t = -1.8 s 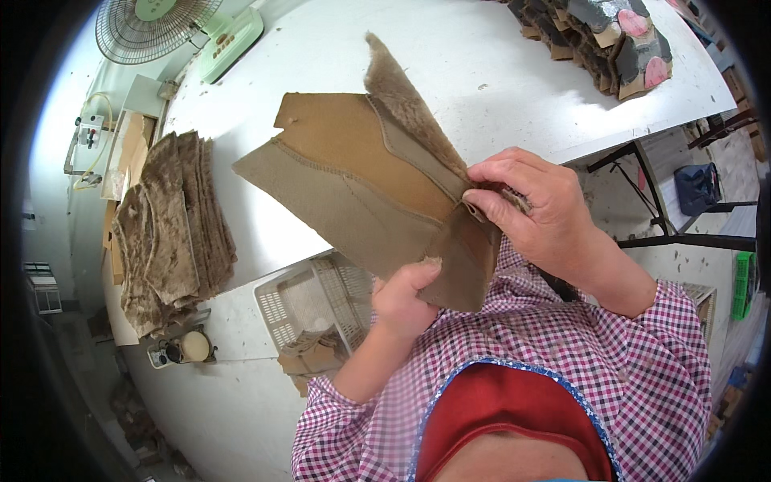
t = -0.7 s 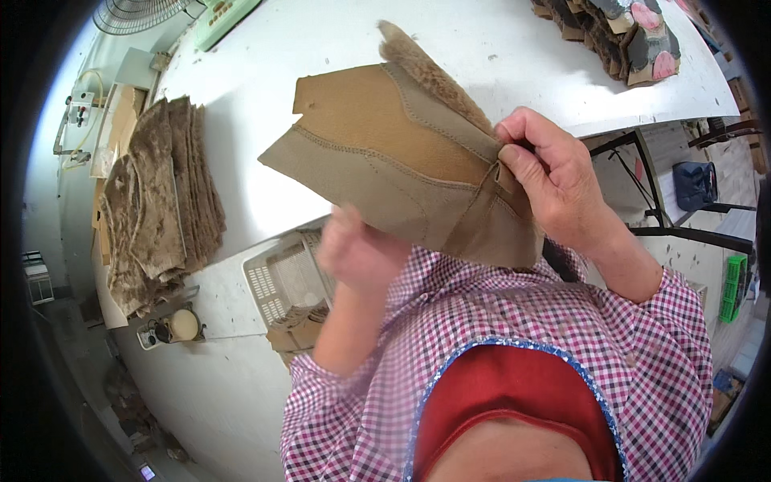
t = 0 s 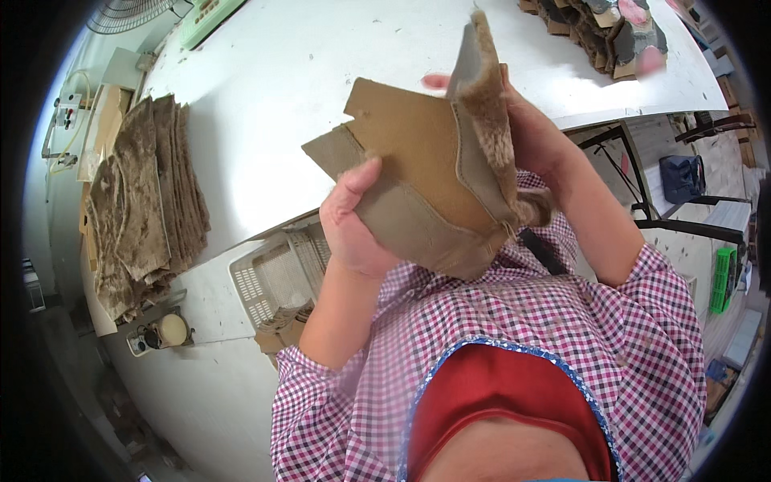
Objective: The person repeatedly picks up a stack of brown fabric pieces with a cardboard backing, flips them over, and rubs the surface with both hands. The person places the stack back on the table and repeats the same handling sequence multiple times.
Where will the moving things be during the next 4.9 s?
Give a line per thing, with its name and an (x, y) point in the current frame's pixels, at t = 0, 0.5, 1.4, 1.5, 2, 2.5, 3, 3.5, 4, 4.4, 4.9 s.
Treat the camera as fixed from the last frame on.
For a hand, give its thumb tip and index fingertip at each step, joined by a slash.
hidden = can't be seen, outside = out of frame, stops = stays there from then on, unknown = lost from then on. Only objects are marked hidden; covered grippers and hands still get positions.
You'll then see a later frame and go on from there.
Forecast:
brown fur-lined fabric shoe upper: (434, 181) (445, 191) (401, 186) (401, 190) (414, 184) (422, 188) (434, 134) (452, 153) (459, 146) (402, 137) (420, 140)
left hand: (353, 163)/(395, 123) (374, 186)/(408, 146) (327, 187)/(360, 132) (337, 190)/(366, 134) (380, 190)/(400, 146) (387, 182)/(417, 142) (360, 173)/(398, 145) (396, 184)/(428, 169) (470, 247)/(479, 196) (405, 235)/(411, 181) (447, 229)/(452, 159)
right hand: (492, 60)/(434, 94) (426, 118)/(423, 132) (470, 189)/(473, 168) (473, 189)/(479, 170) (468, 171)/(477, 162) (461, 156)/(476, 159) (483, 11)/(473, 40) (504, 21)/(492, 37) (512, 20)/(476, 25) (497, 105)/(473, 123) (449, 125)/(435, 131)

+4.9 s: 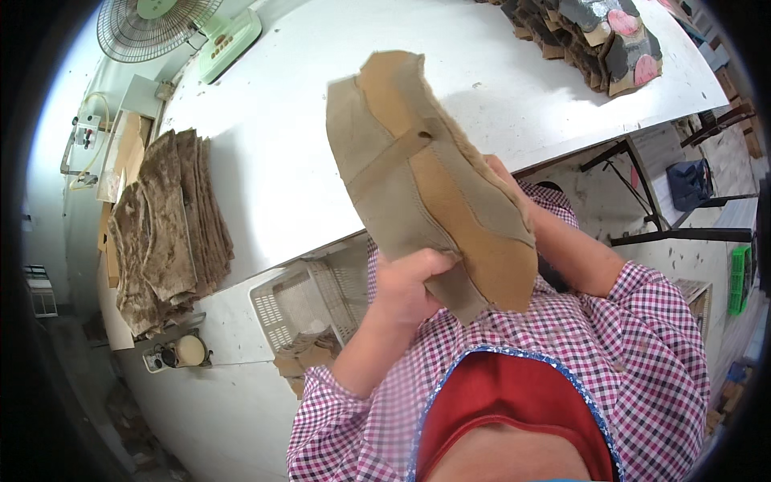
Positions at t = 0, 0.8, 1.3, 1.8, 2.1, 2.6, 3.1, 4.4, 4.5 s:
brown fur-lined fabric shoe upper: (422, 178) (386, 178) (379, 172) (373, 167) (378, 161) (390, 147) (436, 139) (462, 141) (465, 144)
left hand: (445, 260)/(449, 195) (414, 249)/(414, 193) (425, 219)/(406, 182) (444, 225)/(426, 196) (453, 227)/(437, 206) (471, 225)/(455, 202) (502, 240)/(486, 213) (450, 202)/(444, 184) (446, 204)/(441, 185)
right hand: (449, 162)/(438, 167) (486, 216)/(491, 192) (486, 224)/(490, 219) (476, 211)/(485, 203) (472, 201)/(478, 195) (477, 187)/(479, 187) (491, 105)/(476, 112) (463, 176)/(433, 137) (463, 175)/(435, 140)

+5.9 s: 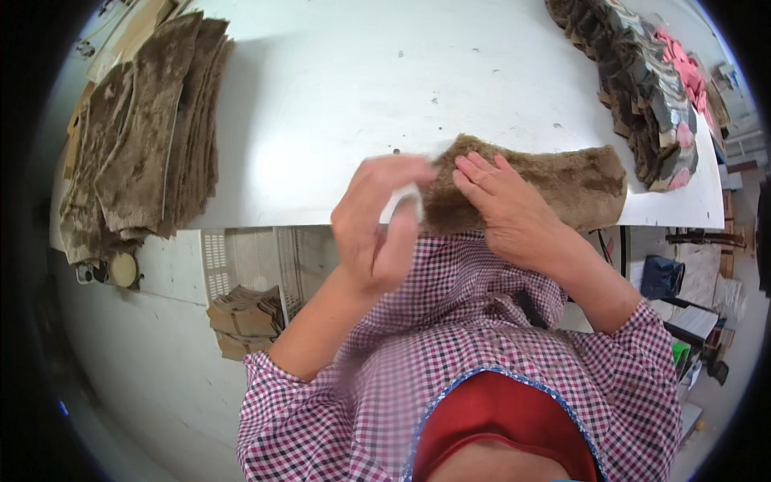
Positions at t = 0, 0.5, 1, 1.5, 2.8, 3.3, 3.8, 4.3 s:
brown fur-lined fabric shoe upper: (518, 188) (541, 191) (549, 190) (539, 187) (524, 182) (468, 127) (163, 114) (165, 82)
left hand: (418, 198)/(435, 168) (491, 168)/(501, 150) (518, 216)/(526, 170) (519, 231)/(526, 174) (447, 160)/(423, 111) (436, 84)/(406, 89) (140, 111)/(135, 125) (424, 11)/outside
right hand: (490, 213)/(460, 174) (595, 213)/(594, 180) (610, 168)/(605, 168) (600, 166)/(604, 168) (580, 171)/(596, 143) (603, 167)/(606, 146) (593, 176)/(602, 158) (696, 166)/(690, 159)

